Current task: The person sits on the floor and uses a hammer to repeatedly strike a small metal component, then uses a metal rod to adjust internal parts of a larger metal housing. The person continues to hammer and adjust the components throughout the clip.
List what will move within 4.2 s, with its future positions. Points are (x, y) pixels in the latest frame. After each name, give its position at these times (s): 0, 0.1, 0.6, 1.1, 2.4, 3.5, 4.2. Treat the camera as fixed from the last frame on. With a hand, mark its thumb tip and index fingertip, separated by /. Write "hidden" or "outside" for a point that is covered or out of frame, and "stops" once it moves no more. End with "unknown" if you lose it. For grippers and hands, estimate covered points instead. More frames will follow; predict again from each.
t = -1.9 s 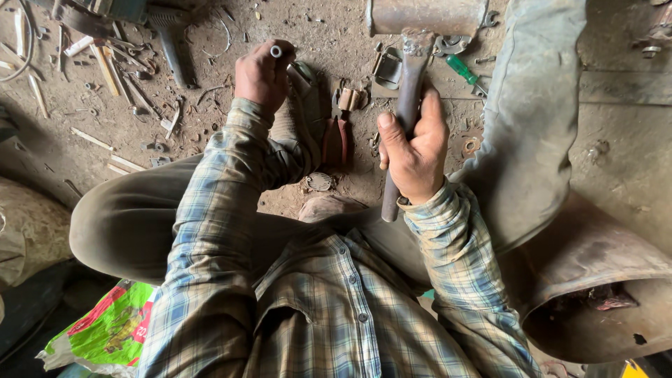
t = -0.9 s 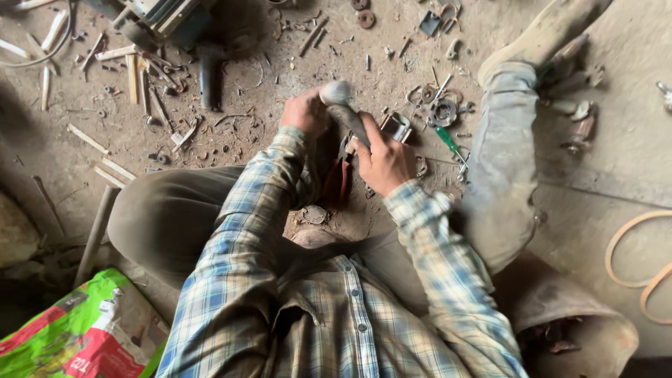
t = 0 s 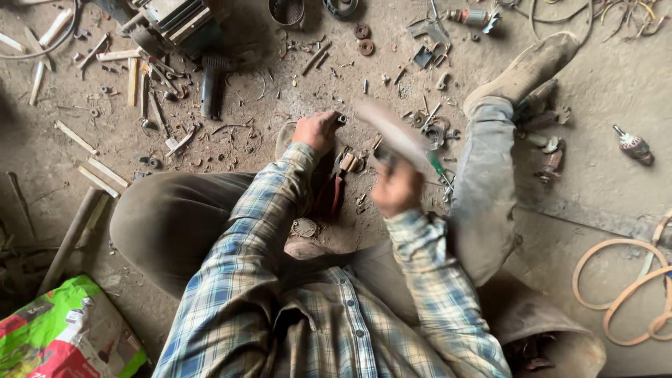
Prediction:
metal hammer with cylindrical head: (391, 145) (365, 115) (381, 124) (423, 167) (411, 166) stops
long thin metal rod: (339, 120) (342, 121) (342, 125) (339, 74) (467, 177) (540, 325) (504, 277)
curved steel stator housing: hidden hidden hidden hidden (365, 150) (350, 264) (363, 245)
copper coil with grey taped ends: hidden hidden hidden hidden (364, 136) (384, 271) (391, 251)
left hand: (336, 124)/(340, 120) (339, 123)/(344, 119) (336, 122)/(339, 119) (345, 87)/(350, 80) (336, 155)/(365, 135) (359, 281)/(381, 236) (362, 189)/(384, 210)
right hand: (380, 153)/(379, 143) (368, 147)/(377, 134) (378, 150)/(384, 145) (404, 179)/(413, 170) (471, 169)/(504, 136) (494, 309)/(501, 280) (491, 294)/(497, 276)

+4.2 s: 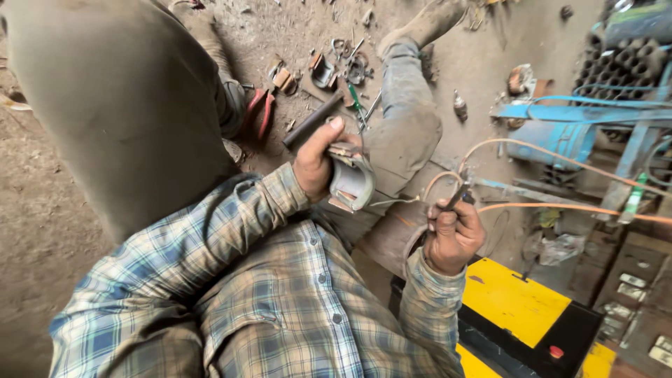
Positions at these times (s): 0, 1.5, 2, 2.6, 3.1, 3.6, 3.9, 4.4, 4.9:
long thin metal rod: (455, 200) (423, 202) (397, 177) (381, 168) (334, 177) (458, 104) (441, 111) (376, 89) (369, 93)
curved steel stator housing: (349, 178) (336, 194) (349, 184) (372, 181) (309, 84) (259, 41) (244, 33) (258, 40) (258, 40)
copper coil with grey taped ends: (362, 187) (331, 214) (358, 189) (379, 178) (321, 76) (268, 41) (251, 34) hidden hidden
left hand: (335, 121)/(356, 146) (346, 139)/(350, 172) (351, 134)/(336, 161) (384, 224)/(388, 141) (310, 117)/(287, 52) (247, 62)/(241, 13) (229, 51)/outside (318, 44)/outside (390, 104)/(393, 97)
right hand: (448, 213)/(444, 201) (396, 211)/(389, 183) (370, 197)/(369, 172) (383, 185)/(365, 166) (333, 178)/(328, 153) (461, 123)/(464, 88) (443, 105)/(429, 94) (364, 77)/(360, 79) (346, 97)/(347, 96)

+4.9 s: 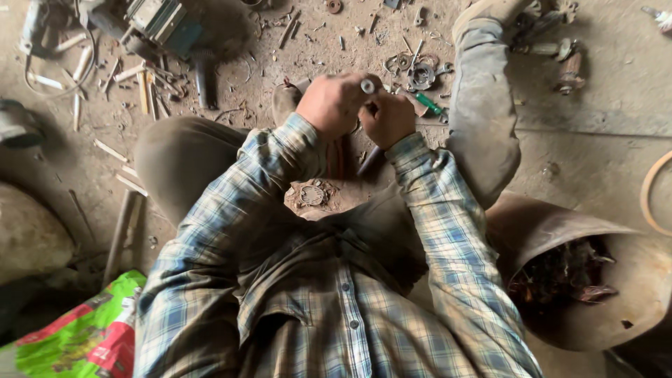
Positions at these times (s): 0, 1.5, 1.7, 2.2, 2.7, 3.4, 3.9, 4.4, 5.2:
metal hammer with cylindrical head: (372, 158) (403, 128) (406, 122) (360, 86) (403, 129) (339, 75) (345, 67) (359, 74) (386, 74)
long thin metal rod: (368, 90) (319, 66) (316, 66) (318, 65) (320, 63) (316, 66) (313, 68) (283, 52) (302, 51)
left hand: (369, 93)/(374, 84) (323, 65)/(330, 60) (320, 65)/(327, 65) (316, 68)/(324, 57) (316, 67)/(322, 59) (314, 71)/(319, 62) (312, 74)/(316, 63) (278, 47)/(284, 40) (296, 50)/(300, 42)
right hand: (365, 103)/(367, 102) (391, 129)/(413, 125) (389, 120)/(391, 124) (364, 82)/(374, 55) (377, 96)/(388, 74) (344, 86)/(355, 61) (351, 85)/(365, 61) (364, 85)/(371, 68) (384, 80)/(386, 71)

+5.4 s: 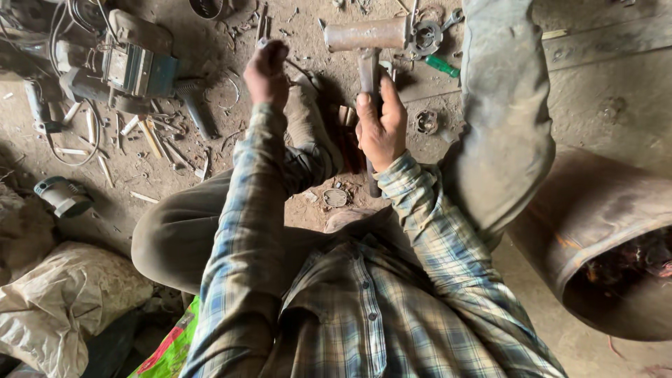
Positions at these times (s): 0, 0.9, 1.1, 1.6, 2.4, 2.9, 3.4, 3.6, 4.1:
metal hammer with cylindrical head: (369, 63) (382, 62) (386, 63) (409, 57) (379, 65) (304, 36) (288, 37) (318, 10) (390, 53)
long thin metal rod: (279, 57) (320, 56) (257, 50) (282, 72) (294, 59) (308, 59) (303, 59) (296, 53) (263, 72)
left hand: (278, 54)/(278, 45) (327, 64)/(333, 54) (234, 36)/(233, 31) (287, 68)/(288, 66) (299, 58)/(301, 57) (307, 58)/(308, 55) (305, 61)/(306, 54) (304, 64)/(305, 62) (270, 73)/(268, 58)
right hand: (362, 98)/(362, 85) (370, 92)/(381, 65) (376, 90)/(386, 63) (394, 86)/(411, 50) (373, 97)/(387, 62) (321, 68)/(320, 23) (311, 65)/(309, 18) (329, 55)/(338, 2) (383, 86)/(400, 57)

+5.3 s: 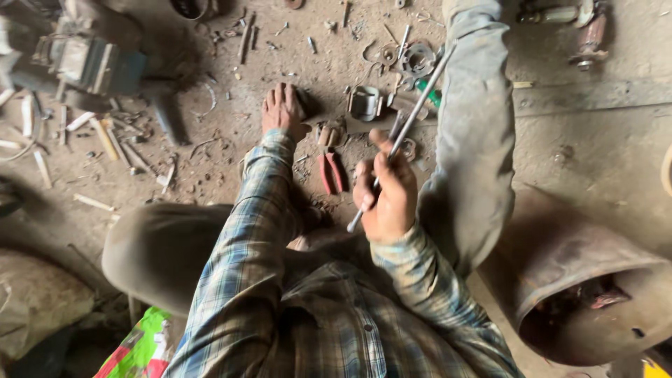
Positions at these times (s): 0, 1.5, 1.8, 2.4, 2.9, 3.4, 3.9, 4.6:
long thin metal rod: (404, 134) (253, 341) (320, 337) (311, 157) (307, 73) (298, 84) (290, 79) (270, 123)
curved steel stator housing: (299, 103) (212, 360) (246, 352) (276, 210) (262, 91) (243, 124) stops
copper coil with grey taped ends: hidden (254, 344) (282, 321) (293, 205) (278, 146) (281, 166) (264, 159) (265, 172)
left hand: (307, 130)/(290, 87) (234, 352)/(259, 335) (258, 363)/(281, 292) (269, 192)/(289, 192) (260, 85)/(265, 94) (254, 165)/(278, 140) (250, 172)/(258, 140) (254, 194)/(253, 178)
right hand: (383, 157)/(377, 135) (264, 350)/(250, 332) (305, 336)/(296, 295) (302, 202)/(302, 168) (294, 135)/(295, 106) (294, 141)/(301, 123) (291, 153)/(302, 128) (288, 186)/(282, 156)

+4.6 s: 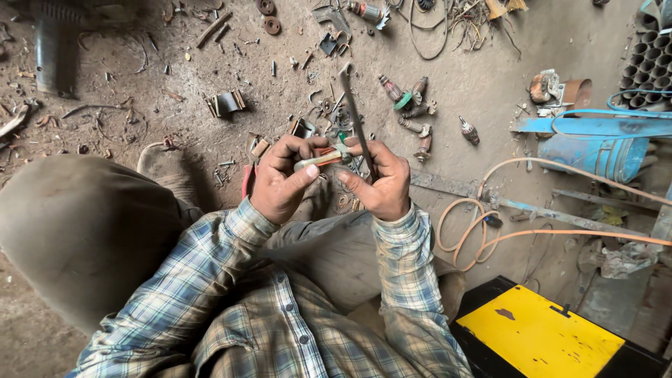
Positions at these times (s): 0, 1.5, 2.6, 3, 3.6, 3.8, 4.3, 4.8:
long thin metal rod: (357, 126) (408, 160) (386, 133) (406, 120) (400, 121) (402, 122) (405, 122) (428, 123)
copper coil with grey taped ends: (328, 158) (348, 165) (346, 176) (350, 172) (351, 161) (353, 163) (350, 160) (345, 163)
left hand: (313, 171)/(308, 159) (325, 160)/(337, 146) (325, 173)/(336, 160) (331, 177)/(335, 148) (318, 156)/(341, 145) (320, 161)/(342, 146) (320, 160)/(337, 146) (317, 159)/(334, 145)
right hand: (341, 174)/(352, 151) (368, 175)/(381, 164) (372, 178)/(367, 164) (382, 175)/(375, 161) (387, 153)/(382, 140) (389, 150)/(383, 137) (385, 146)/(386, 136) (394, 149)/(398, 149)

